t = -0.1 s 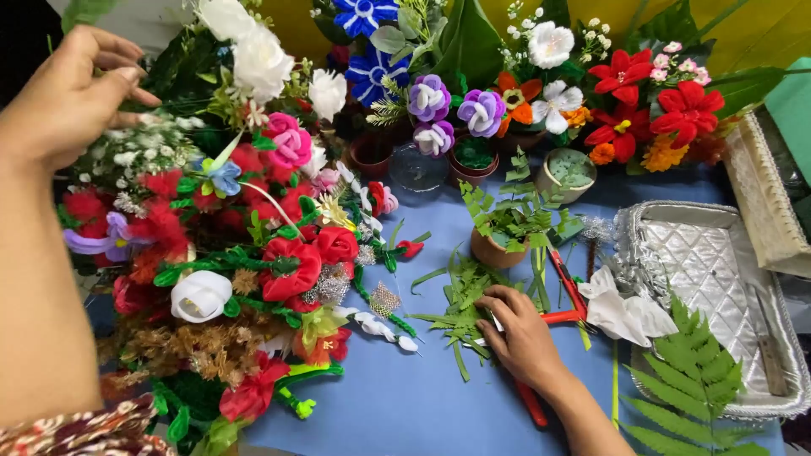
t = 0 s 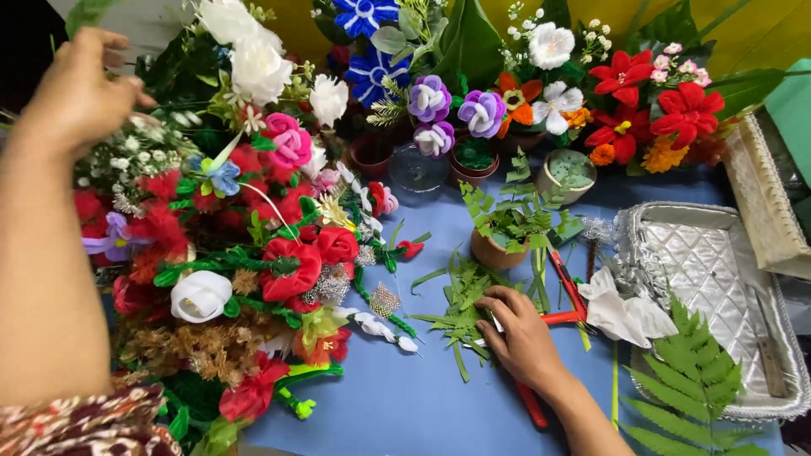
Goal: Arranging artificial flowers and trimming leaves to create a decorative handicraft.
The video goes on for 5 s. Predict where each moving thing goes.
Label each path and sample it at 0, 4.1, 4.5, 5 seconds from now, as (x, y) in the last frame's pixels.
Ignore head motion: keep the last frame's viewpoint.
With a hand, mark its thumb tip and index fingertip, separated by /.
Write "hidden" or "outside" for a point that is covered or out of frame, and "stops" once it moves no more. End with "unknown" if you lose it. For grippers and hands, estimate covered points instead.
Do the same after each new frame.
white rose bouquet with large green leaves: (238, 70) (147, 311) (199, 337) (199, 337)
fuzzy red flower sprig with green loops: (158, 222) (158, 222) (176, 213) (197, 204)
small blue rose sprig with pale ribbon: (218, 176) (218, 176) (177, 214) (128, 259)
left hand: (146, 88)/(124, 49) (52, 133)/(65, 102) (276, 174)/(269, 122) (180, 249)/(193, 223)

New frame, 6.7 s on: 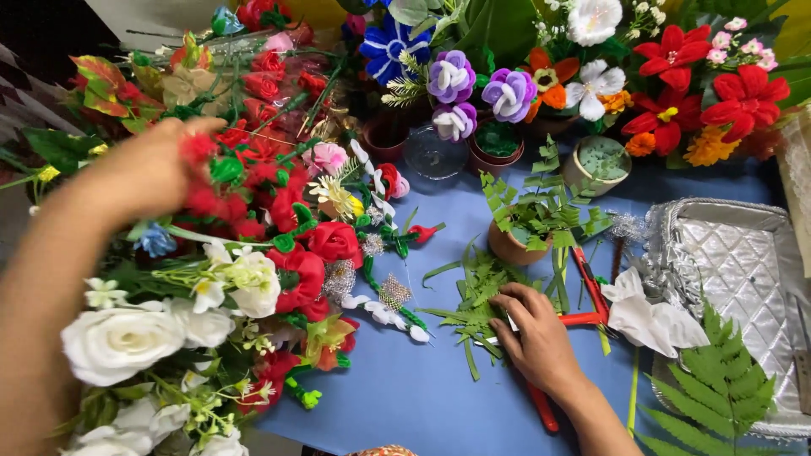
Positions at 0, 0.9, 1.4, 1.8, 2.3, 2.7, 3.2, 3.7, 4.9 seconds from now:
red and pink rose stem: (228, 142) (228, 142) (228, 142) (228, 142) (197, 132) (172, 124) (140, 114) (127, 114) (82, 72)
fuzzy red flower sprig with green loops: (215, 184) (210, 263) (236, 245) (201, 239) (212, 189) stops
left hand: (189, 191)/(228, 118) (204, 278)/(201, 194) (232, 248)/(242, 168) (172, 195)/(175, 190) (156, 132)/(151, 117) (159, 130)/(158, 132) (127, 124)/(129, 103) (96, 106)/(111, 104) outside

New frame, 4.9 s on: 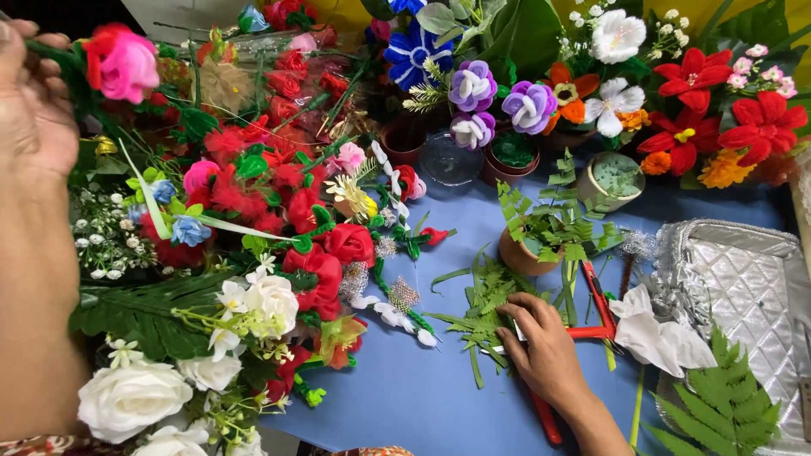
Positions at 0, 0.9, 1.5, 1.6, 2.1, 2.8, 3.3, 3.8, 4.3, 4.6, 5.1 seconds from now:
red and pink rose stem: (117, 63) (252, 172) (302, 232) (299, 196) (323, 103) (320, 150) stops
left hand: (12, 28)/(29, 33) (137, 70)/(159, 68) (219, 186)/(228, 181) (224, 173)/(236, 167) (247, 30)/(234, 11) (267, 94)/(184, 8) (306, 146)/(320, 131) (298, 165)/(315, 151) (302, 141)/(297, 124) (298, 138)/(290, 104) (319, 116)/(306, 97)

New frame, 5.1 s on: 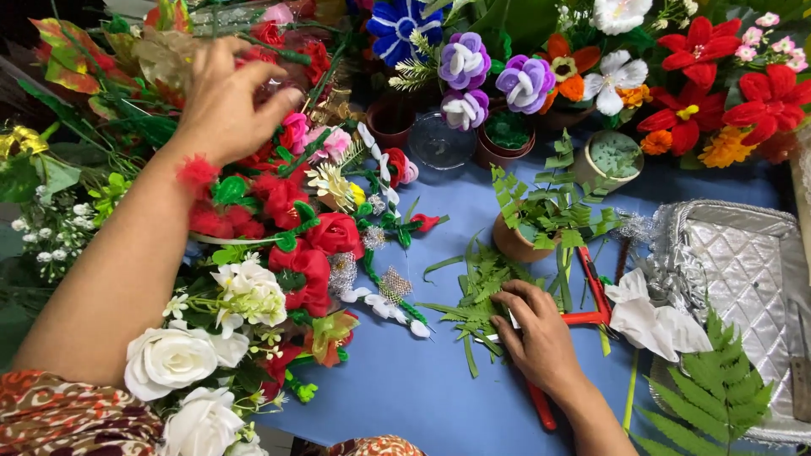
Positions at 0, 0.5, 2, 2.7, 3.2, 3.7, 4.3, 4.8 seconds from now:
golden-brown fabric flower: (332, 110) (332, 110) (332, 110) (332, 110) (332, 110) (332, 110) (362, 119) (366, 107)
left hand: (296, 94)/(281, 72) (289, 178)/(312, 154) (325, 142)/(338, 132) (294, 202)/(323, 203) (342, 158)/(344, 122) (339, 156)/(361, 132) (329, 107)/(337, 108) (249, 70)/(285, 47)

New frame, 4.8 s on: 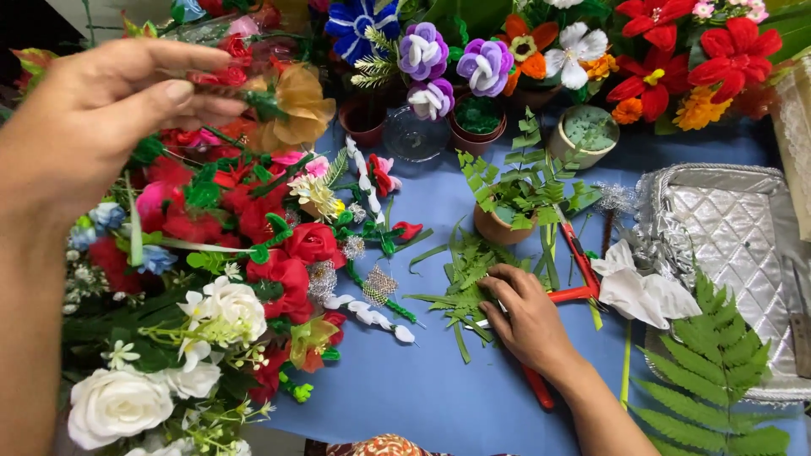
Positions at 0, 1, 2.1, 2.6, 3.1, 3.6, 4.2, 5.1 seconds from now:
white rose bouquet with large green leaves: (175, 370) (175, 370) (175, 370) (175, 370) (152, 399) (136, 420) (82, 401) (145, 93)
golden-brown fabric flower: (291, 108) (442, 340) (464, 303) (469, 319) (409, 238) (267, 90) (205, 95) hidden
yellow rose on a long stem: (337, 206) hidden hidden hidden hidden hidden hidden (326, 160)
pink carnation and cream daisy bunch: (314, 181) (314, 181) (314, 181) (314, 181) (314, 181) (314, 181) (314, 181) (292, 140)
left hand: (189, 85)/(225, 59) (381, 338)/(403, 320) (439, 342)/(447, 313) outside/(393, 449) unknown
right hand: (482, 303)/(482, 282) (486, 300)/(486, 282) (482, 316)/(469, 299) (474, 305)/(462, 291) (399, 237)/(390, 216) (251, 117)/(260, 39) (346, 204)/(355, 204) (325, 171)/(331, 162)

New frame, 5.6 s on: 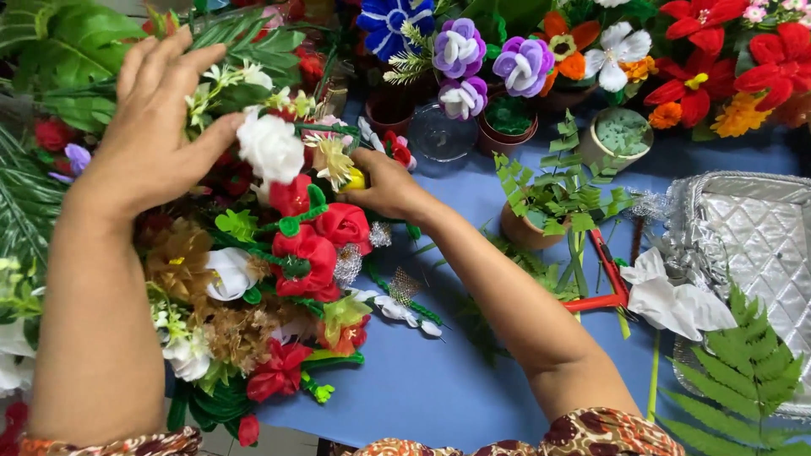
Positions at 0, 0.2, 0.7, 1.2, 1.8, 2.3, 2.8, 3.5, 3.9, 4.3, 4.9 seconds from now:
white rose bouquet with large green leaves: (222, 108) (206, 130) (217, 111) (223, 109) (216, 113) (220, 122) (196, 174) (154, 227) stops
yellow rose on a long stem: (354, 180) (353, 173) (343, 165) (345, 190) (385, 166) (423, 179) (435, 201) (436, 206) (447, 187) (538, 225) (740, 301)
pink carnation and cream daisy bunch: (329, 149) (325, 144) (311, 127) (321, 150) (344, 129) (373, 147) (394, 172) (400, 177) (379, 148) (364, 125) (405, 157)
left hand: (239, 123)/(218, 45) (208, 165)/(206, 61) (232, 138)/(199, 42) (238, 133)/(203, 41) (230, 136)/(190, 37) (241, 153)/(210, 53) (225, 190)/(243, 104) (374, 214)/(366, 189) (344, 190)/(348, 170) (321, 180)/(326, 156) (442, 233)/(440, 194)
right hand: (340, 198)/(357, 176) (341, 190)/(351, 165) (352, 186)/(340, 140) (347, 202)/(338, 176) (366, 175)/(361, 166) (408, 185)/(412, 184) (415, 203)/(410, 197) (415, 218)/(415, 188) (430, 194)/(430, 172) (511, 227)/(514, 208) (678, 296)/(676, 277)

